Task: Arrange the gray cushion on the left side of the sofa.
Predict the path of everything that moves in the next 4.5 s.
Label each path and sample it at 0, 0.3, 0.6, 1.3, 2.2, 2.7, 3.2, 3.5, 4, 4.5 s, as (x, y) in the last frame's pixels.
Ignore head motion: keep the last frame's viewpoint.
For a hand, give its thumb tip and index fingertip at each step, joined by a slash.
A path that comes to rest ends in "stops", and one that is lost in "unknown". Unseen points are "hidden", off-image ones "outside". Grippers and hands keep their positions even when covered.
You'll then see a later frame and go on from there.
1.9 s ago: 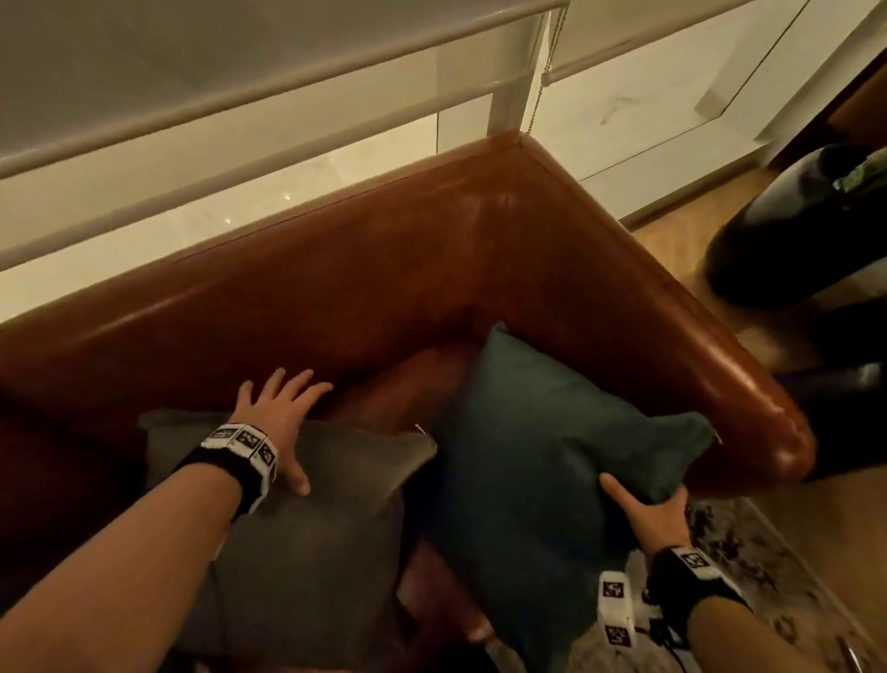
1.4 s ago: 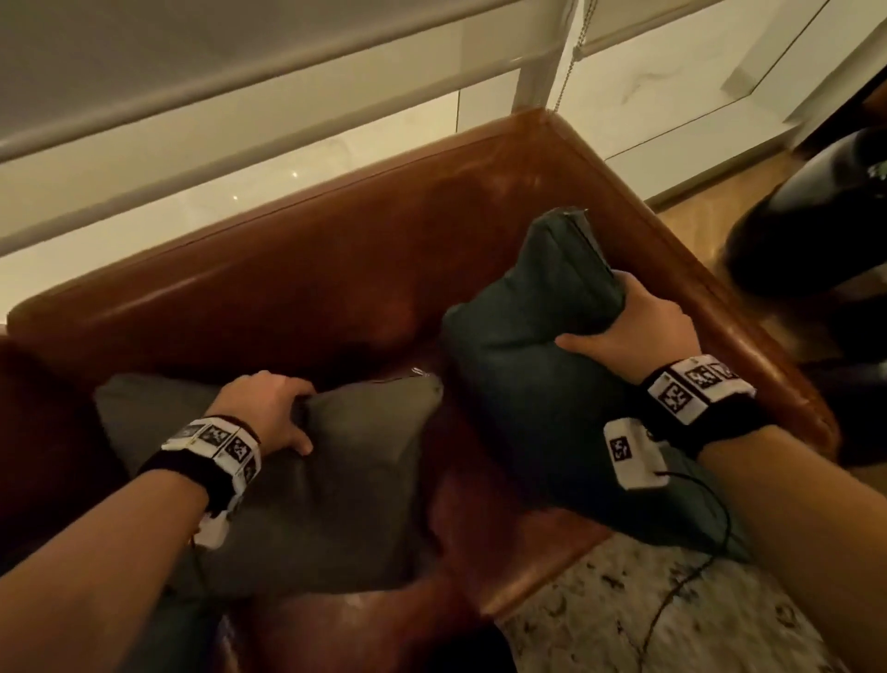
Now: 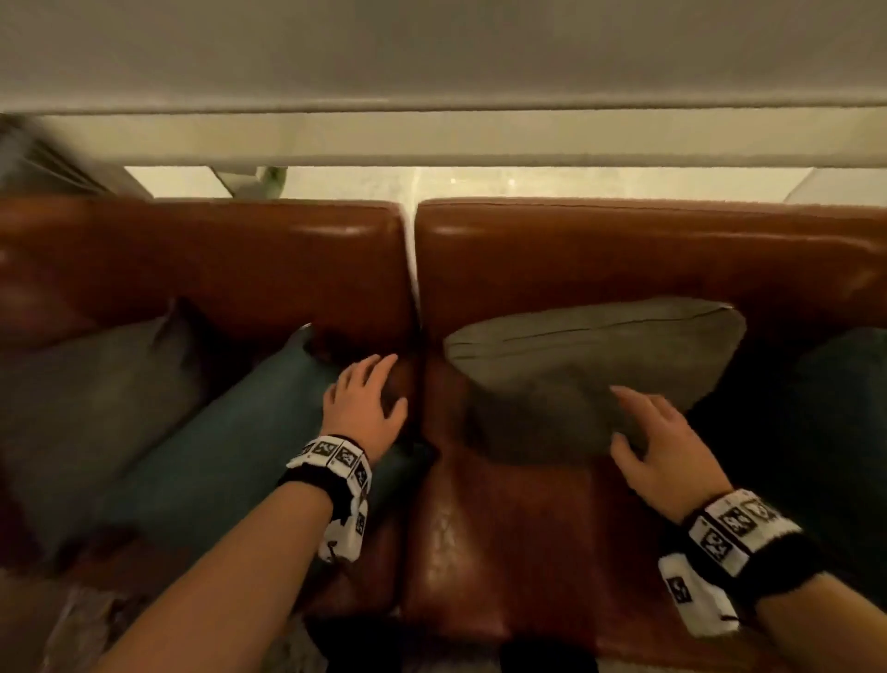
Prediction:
gray cushion: (90, 423) (90, 423) (90, 423) (72, 415) (7, 436) outside (3, 455) (3, 458) outside outside
teal cushion: (249, 451) (249, 451) (209, 489) (195, 397) (171, 351) outside stops
left hand: (405, 397)/(392, 352) (204, 468)/(151, 447) (77, 466)/(93, 449) (5, 427)/outside outside outside outside outside outside outside
right hand: (610, 439)/(610, 386) (312, 458)/(298, 410) (224, 483)/(170, 426) (233, 375)/(237, 331) (223, 346)/(238, 284) outside outside (17, 330)/(20, 325) (49, 265)/(51, 272) outside/(26, 330)

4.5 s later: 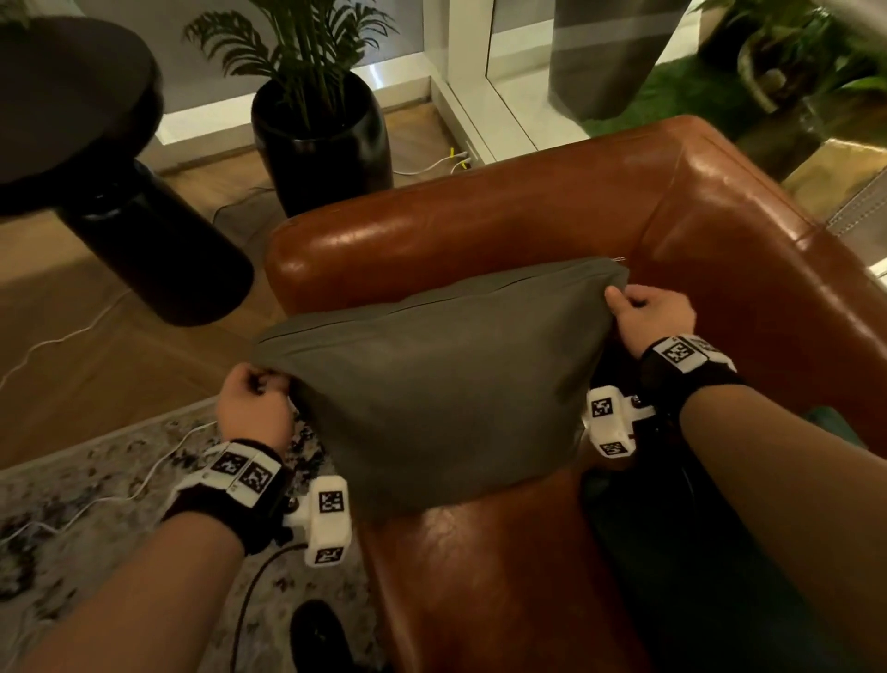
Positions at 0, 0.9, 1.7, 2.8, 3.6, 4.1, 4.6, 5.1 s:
gray cushion: (446, 382) (455, 381) (451, 377) (454, 372) (473, 359) (454, 377) (440, 380) (427, 383)
left hand: (276, 377)/(282, 378) (373, 327)/(351, 303) (466, 356)/(452, 306) (414, 456)/(413, 401) (481, 371)/(470, 309) (249, 355)/(238, 335) (318, 400)/(315, 398) (281, 353)/(281, 348)
right hand: (610, 289)/(620, 293) (514, 294)/(511, 259) (471, 336)/(460, 305) (526, 427)/(549, 380) (524, 373)/(547, 325) (523, 297)/(524, 269) (401, 298)/(402, 292) (356, 298)/(365, 289)

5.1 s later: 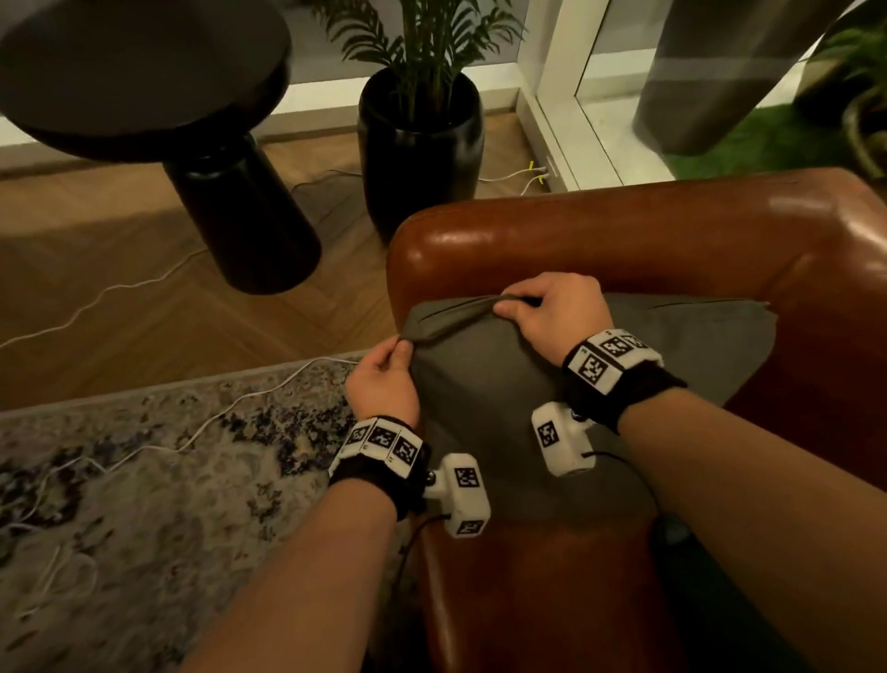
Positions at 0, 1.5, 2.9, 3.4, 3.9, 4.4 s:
gray cushion: (561, 400) (572, 396) (617, 408) (607, 407) (583, 403) (585, 399)
left hand: (404, 341)/(399, 336) (436, 305)/(431, 318) (720, 294)/(689, 288) (718, 279)/(693, 296) (703, 260)/(681, 269) (668, 243)/(650, 247)
right hand: (498, 300)/(501, 292) (559, 326)/(550, 298) (731, 402)/(712, 398) (716, 449)/(695, 448) (680, 487)/(692, 479) (685, 455)/(674, 443)

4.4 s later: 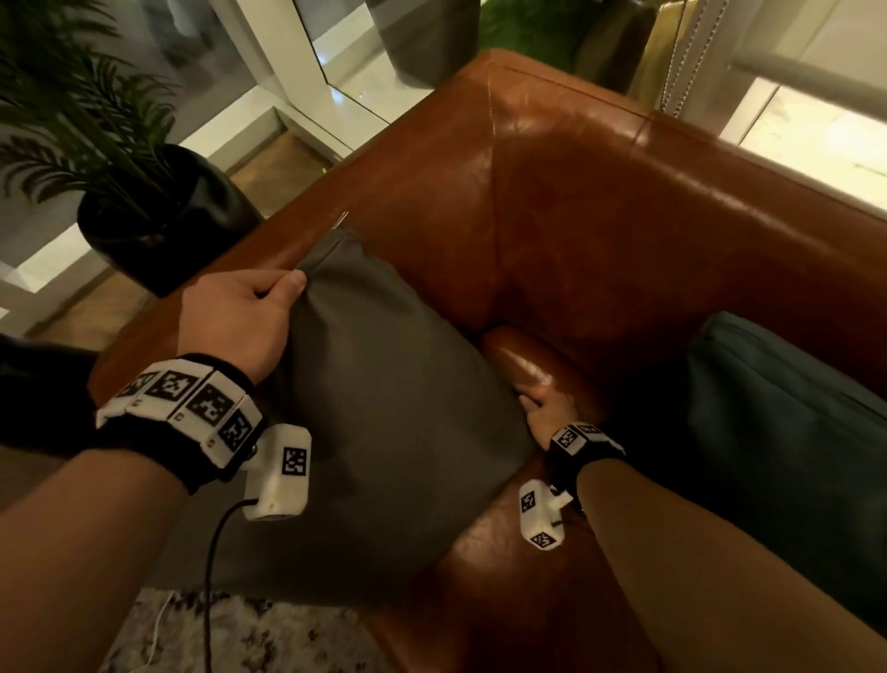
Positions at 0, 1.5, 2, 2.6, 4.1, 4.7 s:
gray cushion: (367, 430) (353, 462) (364, 458) (364, 442) stops
left hand: (293, 262)/(298, 268) (92, 548)/(131, 525) (167, 515)/(178, 505) (159, 511)/(168, 509) (257, 452)/(232, 404) (259, 513)/(260, 517)
right hand: (523, 396)/(516, 385) (473, 251)/(466, 250) (508, 233)/(508, 236) (489, 262)/(498, 254) (381, 343)/(364, 305) (217, 404)/(238, 398)

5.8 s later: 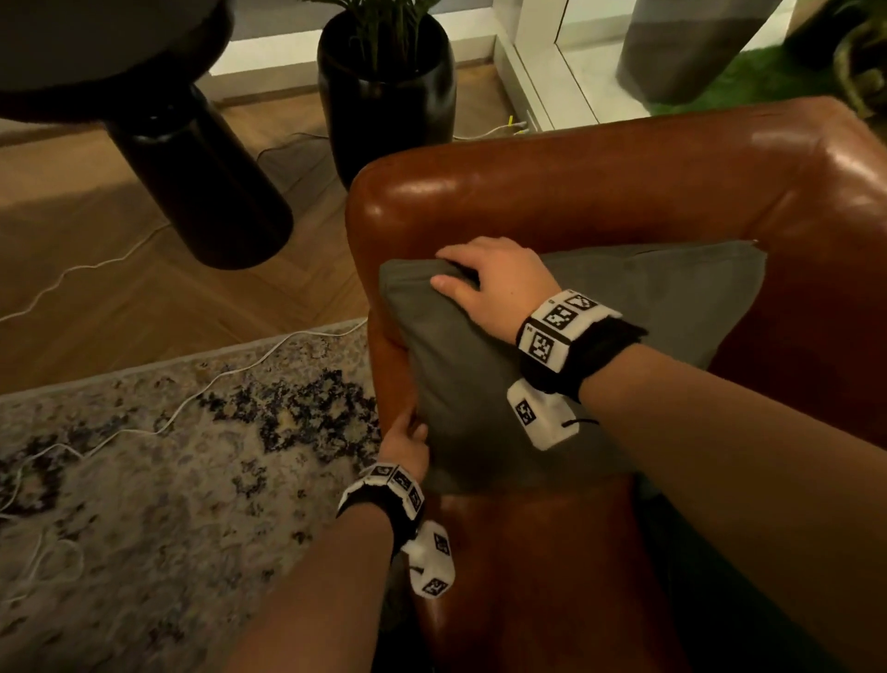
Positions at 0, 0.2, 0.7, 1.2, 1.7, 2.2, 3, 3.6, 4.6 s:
gray cushion: (554, 364) (556, 365) (558, 361) (554, 357) (547, 356) (581, 350) (573, 355) (594, 355) (554, 372)
left hand: (420, 425)/(414, 398) (422, 433)/(417, 420) (421, 469)/(415, 439) (406, 455)/(405, 441) (400, 263)/(378, 275) (576, 282)/(556, 218) (691, 267)/(665, 239) (680, 241)/(659, 240) (578, 291)/(557, 267)
right hand: (434, 276)/(436, 251) (444, 259)/(446, 249) (461, 243)/(461, 231) (463, 234)/(458, 224) (544, 269)/(536, 240) (588, 299)/(572, 258) (718, 316)/(705, 313) (751, 271)/(732, 269) (653, 416)/(634, 418)

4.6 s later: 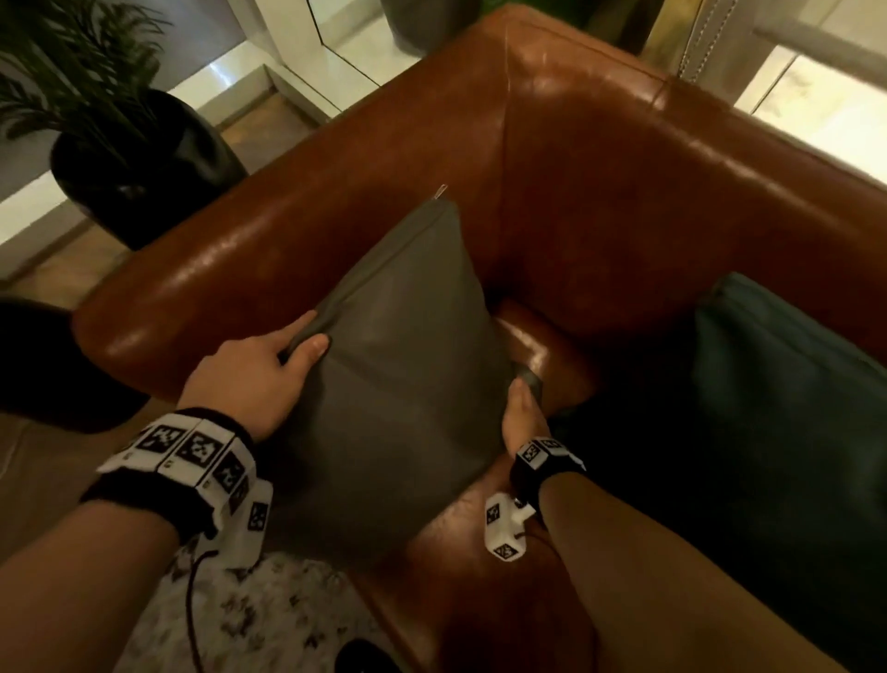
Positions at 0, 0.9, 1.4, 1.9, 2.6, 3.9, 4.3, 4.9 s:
gray cushion: (388, 395) (362, 381) (348, 399) (362, 402) (358, 394) (351, 399) (348, 401) (355, 404)
left hand: (324, 330)/(314, 308) (338, 305)/(341, 279) (168, 421)/(148, 404) (177, 453)/(176, 440) (55, 468)/(105, 468) (222, 452)/(217, 441) (182, 444)/(184, 429) (144, 460)/(153, 449)
right hand: (516, 375)/(513, 379) (474, 203)/(484, 216) (405, 264)/(389, 224) (491, 264)/(495, 253) (506, 181)/(509, 215) (241, 333)/(249, 337) (247, 328)/(252, 320) (382, 229)/(385, 208)

